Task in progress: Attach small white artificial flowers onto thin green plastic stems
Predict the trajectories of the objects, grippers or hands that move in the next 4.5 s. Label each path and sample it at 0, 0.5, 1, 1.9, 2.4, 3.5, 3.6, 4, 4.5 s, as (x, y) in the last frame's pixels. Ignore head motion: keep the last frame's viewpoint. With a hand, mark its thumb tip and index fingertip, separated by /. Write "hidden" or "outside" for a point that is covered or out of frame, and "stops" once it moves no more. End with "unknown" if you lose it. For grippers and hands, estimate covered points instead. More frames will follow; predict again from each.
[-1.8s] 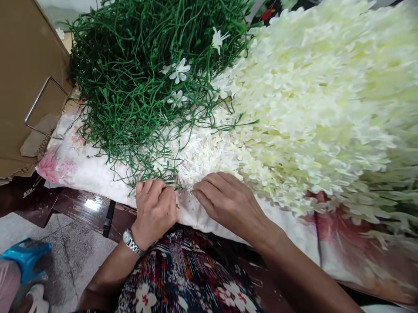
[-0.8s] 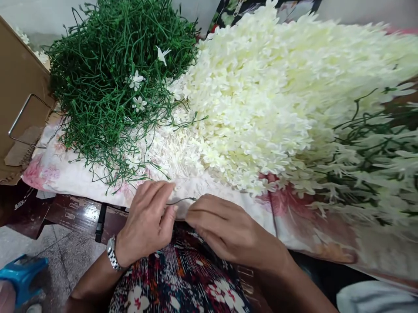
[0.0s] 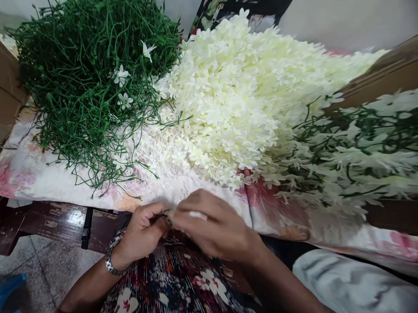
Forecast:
thin green plastic stem: (163, 215) (144, 201) (167, 189) (171, 202) (174, 203) (166, 192) (165, 193) (161, 192) (159, 199)
small white artificial flower: hidden hidden (192, 191) (190, 203) (193, 204) (191, 197) (191, 196) (188, 196) (187, 199)
left hand: (172, 217)/(174, 228) (164, 199)/(165, 204) (189, 193)/(188, 189) (180, 204)/(188, 208) (183, 203)/(193, 207) (187, 197)/(185, 204) (188, 196)/(185, 204) (185, 194)/(183, 200) (188, 201)/(183, 196)
right hand: (183, 215)/(172, 211) (196, 168)/(191, 170) (197, 192)/(194, 192) (195, 192)/(194, 195) (207, 194)/(204, 189) (198, 199)/(197, 198) (198, 198)/(196, 197) (194, 200)/(192, 198) (191, 204)/(190, 204)

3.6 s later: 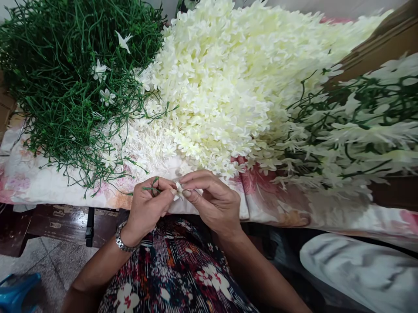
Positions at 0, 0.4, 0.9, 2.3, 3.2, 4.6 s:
thin green plastic stem: (153, 189) (149, 188) (148, 195) (163, 199) (166, 201) (169, 205)
small white artificial flower: (179, 190) (176, 190) (175, 193) (184, 203) (185, 203) (177, 197)
left hand: (176, 190)/(174, 198) (173, 189)/(172, 195) (175, 195)/(171, 191) (176, 197)/(186, 191) (177, 200)/(182, 203) (172, 202)/(174, 210)
right hand: (186, 191)/(184, 191) (183, 194)/(180, 192) (180, 198)/(178, 198) (191, 208)/(189, 209) (196, 204)/(192, 203) (184, 200)/(180, 200)

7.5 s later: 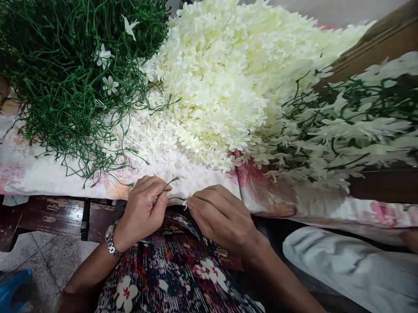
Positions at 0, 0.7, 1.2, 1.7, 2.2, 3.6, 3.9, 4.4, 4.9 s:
thin green plastic stem: (167, 191) (161, 200) (165, 195) (163, 194) (143, 193) (146, 199) (150, 203) (155, 203) (154, 201)
small white artificial flower: (186, 203) (159, 215) (175, 210) (160, 210) (143, 206) (137, 206) (141, 212) (149, 214) (149, 211)
small white artificial flower: hidden hidden (184, 183) (176, 194) (171, 185) (157, 194) (159, 197) (163, 197) (160, 195)
left hand: (170, 193)/(176, 193) (162, 191)/(174, 201) (172, 192)/(174, 181) (165, 194)/(170, 193) (151, 193)/(153, 188) (153, 199)/(154, 193) (153, 199)/(155, 196) (155, 195)/(161, 197) (157, 194)/(161, 196)
right hand: (195, 206)/(188, 205) (191, 160)/(186, 163) (190, 185)/(185, 181) (180, 196)/(178, 199) (178, 189)/(177, 193) (193, 187)/(194, 187) (170, 200)/(168, 199) (168, 197)/(166, 196) (166, 200)/(163, 197)

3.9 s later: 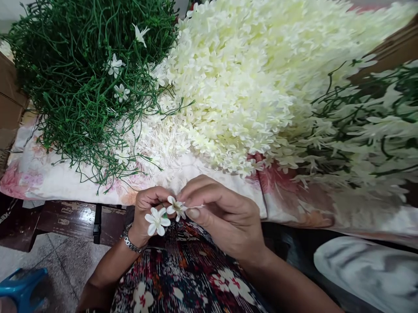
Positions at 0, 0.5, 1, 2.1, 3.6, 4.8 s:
thin green plastic stem: (166, 211) (171, 211) (170, 210) (174, 204) (181, 196) (193, 194)
small white artificial flower: (157, 221) (164, 223) (164, 220) (183, 221) hidden hidden
small white artificial flower: (176, 207) (180, 207) (176, 204) (185, 201) hidden hidden
left hand: (168, 208)/(170, 204) (171, 203)/(177, 205) (173, 202)/(176, 204) (179, 205)/(184, 206) (183, 194)/(188, 189) (189, 193)/(195, 195)
right hand: (189, 211)/(188, 211) (186, 207)/(185, 207) (183, 210)/(181, 208) (191, 204)/(186, 201) (198, 209)/(191, 208) (202, 201)/(199, 204)

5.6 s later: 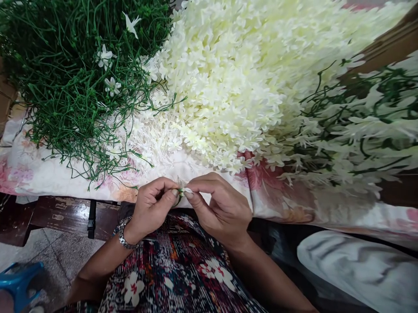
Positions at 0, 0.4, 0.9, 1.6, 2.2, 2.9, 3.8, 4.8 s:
thin green plastic stem: (178, 192) (177, 192) (172, 191) (172, 195) (177, 191) (173, 190) (164, 198) (171, 194)
small white artificial flower: (185, 190) (184, 191) (178, 190) (179, 192) (181, 191) (177, 185) (163, 184) (179, 191)
left hand: (177, 190)/(178, 195) (176, 190)/(178, 195) (174, 188)/(176, 196) (171, 190)/(174, 194) (175, 193)/(179, 196) (174, 191)/(179, 198) (163, 188)/(161, 189) (173, 191)/(173, 193)
right hand: (190, 195)/(186, 191) (188, 194)/(183, 192) (183, 191)/(178, 190) (192, 199)/(185, 194) (190, 194)/(185, 196) (185, 192)/(178, 192) (175, 199)/(170, 196) (192, 193)/(188, 196)

